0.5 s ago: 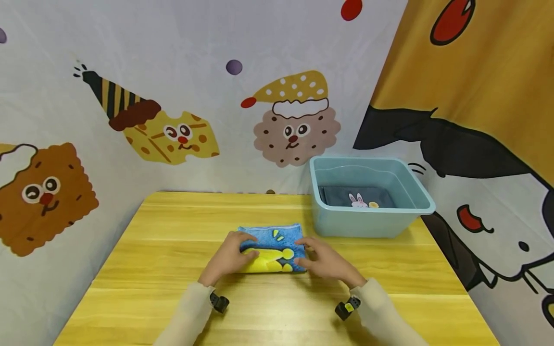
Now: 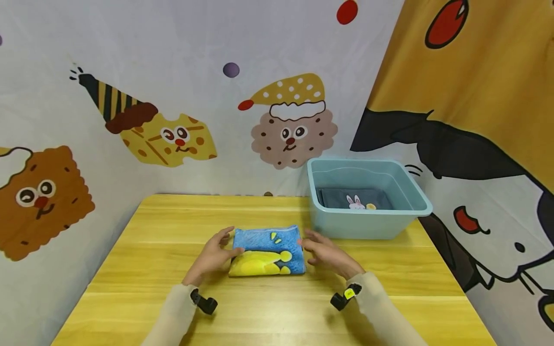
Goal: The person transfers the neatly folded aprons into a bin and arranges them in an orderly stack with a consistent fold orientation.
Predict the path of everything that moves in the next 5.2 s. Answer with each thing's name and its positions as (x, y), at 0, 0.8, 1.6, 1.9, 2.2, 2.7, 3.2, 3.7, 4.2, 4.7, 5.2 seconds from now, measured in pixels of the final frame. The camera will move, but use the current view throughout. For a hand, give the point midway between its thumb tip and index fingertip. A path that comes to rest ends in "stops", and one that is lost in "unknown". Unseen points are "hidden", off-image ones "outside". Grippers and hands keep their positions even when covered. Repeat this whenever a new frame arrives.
folded blue and yellow apron: (267, 252) (266, 250) (265, 252) (265, 251) (265, 249) (265, 246) (266, 239) (266, 238) (280, 230) (297, 221) (317, 212)
left hand: (240, 239) (237, 243) (236, 246) (236, 245) (237, 241) (236, 237) (230, 227) (232, 224) (245, 218) (261, 207) (278, 199)
right hand: (303, 236) (301, 242) (297, 251) (296, 251) (296, 249) (295, 246) (297, 232) (301, 229) (316, 222) (336, 213) (354, 204)

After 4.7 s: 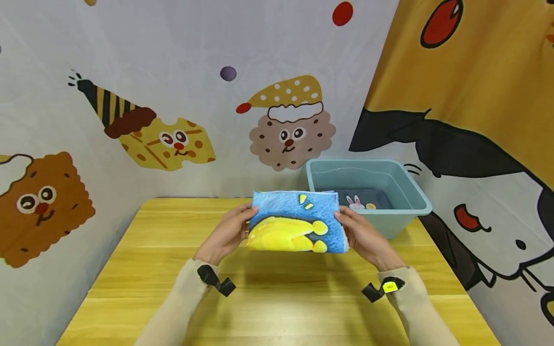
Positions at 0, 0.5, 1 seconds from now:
folded blue and yellow apron: (296, 222) (316, 213) (335, 204)
left hand: (260, 209) (277, 200) (296, 189)
right hand: (335, 213) (353, 204) (371, 194)

